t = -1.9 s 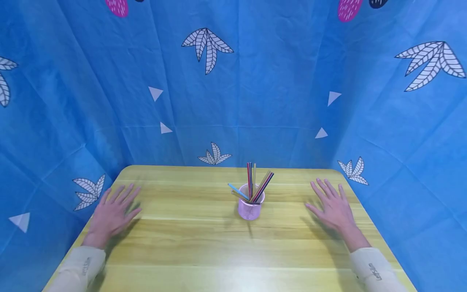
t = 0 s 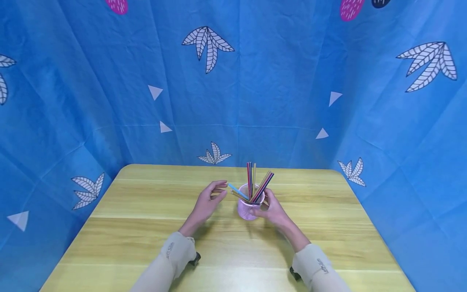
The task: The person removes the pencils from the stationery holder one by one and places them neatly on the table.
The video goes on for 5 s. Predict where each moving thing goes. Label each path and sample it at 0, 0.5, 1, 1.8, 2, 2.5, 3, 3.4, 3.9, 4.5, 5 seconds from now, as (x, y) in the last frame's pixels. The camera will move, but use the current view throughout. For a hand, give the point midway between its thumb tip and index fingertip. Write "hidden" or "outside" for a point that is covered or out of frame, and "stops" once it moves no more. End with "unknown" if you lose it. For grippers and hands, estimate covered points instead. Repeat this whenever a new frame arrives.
light blue pencil: (240, 192) (240, 192) (240, 193) (240, 192) (240, 192) (237, 188) (231, 182) (224, 177) (213, 176) (204, 181) (201, 188)
left hand: (228, 186) (236, 186) (238, 188) (238, 187) (237, 186) (234, 182) (225, 176) (217, 171) (206, 167) (202, 168) (202, 169)

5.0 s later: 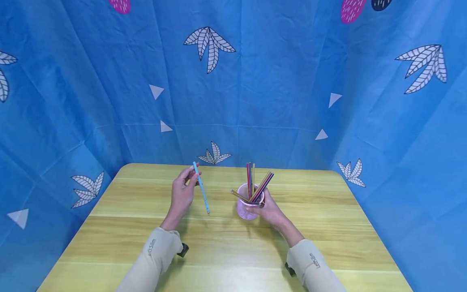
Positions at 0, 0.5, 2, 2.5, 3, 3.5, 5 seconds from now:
light blue pencil: (201, 187) (206, 189) (215, 199) (216, 201) (217, 201) (218, 204) (217, 206)
left hand: (202, 169) (207, 172) (217, 181) (217, 182) (219, 183) (221, 185) (222, 192)

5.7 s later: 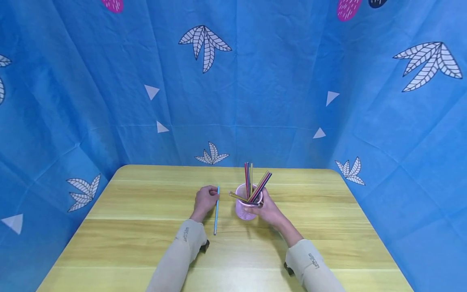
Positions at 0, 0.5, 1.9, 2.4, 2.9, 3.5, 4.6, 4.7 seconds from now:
light blue pencil: (217, 211) (217, 223) stops
yellow pencil: (239, 197) (239, 197) (239, 197) (239, 197) (240, 198) (239, 197) (231, 189) (231, 188)
left hand: (221, 192) (220, 192) (229, 190) (237, 192) (238, 192) (238, 192) (227, 183) (226, 183)

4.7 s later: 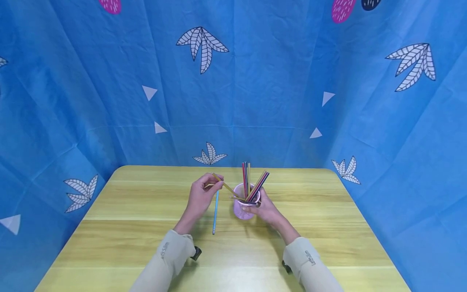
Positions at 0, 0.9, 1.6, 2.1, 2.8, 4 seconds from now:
yellow pencil: (228, 187) (216, 183) (208, 188) (204, 191) (203, 196) (207, 206)
left hand: (224, 182) (215, 176) (210, 174) (206, 175) (207, 178) (211, 185)

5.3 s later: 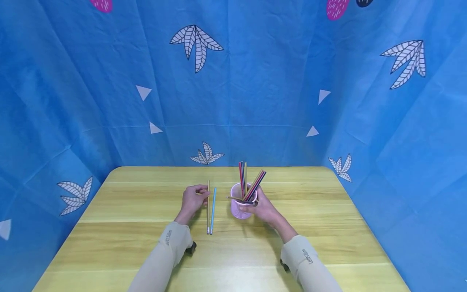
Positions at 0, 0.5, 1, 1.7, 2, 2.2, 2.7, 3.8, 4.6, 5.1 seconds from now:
left hand: (212, 190) (213, 191) (213, 193) (214, 194) (214, 194) (215, 194) (215, 194) (214, 194) (232, 197) (237, 198)

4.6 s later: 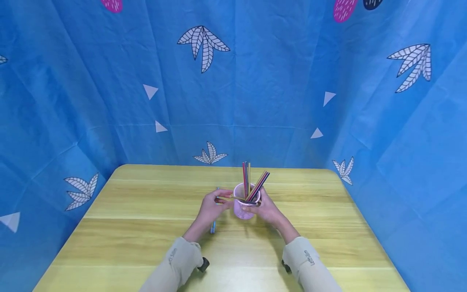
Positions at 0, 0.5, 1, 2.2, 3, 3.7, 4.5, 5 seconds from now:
yellow pencil: (239, 200) (240, 199) (241, 199) (232, 188) (219, 184) (205, 187) (199, 192) (199, 195)
left hand: (235, 197) (240, 198) (240, 195) (230, 181) (219, 177) (207, 175) (203, 177) (202, 179)

